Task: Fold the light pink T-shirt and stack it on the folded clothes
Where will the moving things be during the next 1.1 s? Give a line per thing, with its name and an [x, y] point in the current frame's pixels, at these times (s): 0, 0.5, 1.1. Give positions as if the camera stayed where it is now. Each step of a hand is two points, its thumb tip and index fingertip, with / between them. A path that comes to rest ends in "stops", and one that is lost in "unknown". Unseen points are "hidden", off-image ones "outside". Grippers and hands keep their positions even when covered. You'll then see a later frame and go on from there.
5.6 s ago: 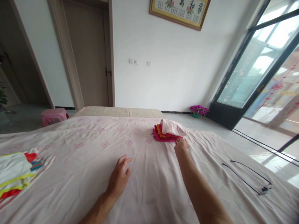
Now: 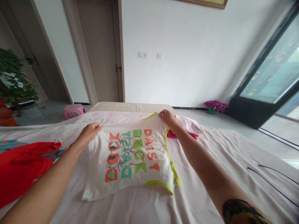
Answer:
left hand: [105, 127]/[102, 126] [123, 153]/[121, 145] [112, 159]/[111, 149]
right hand: [161, 116]/[161, 115] [145, 151]/[146, 142] [149, 159]/[150, 148]

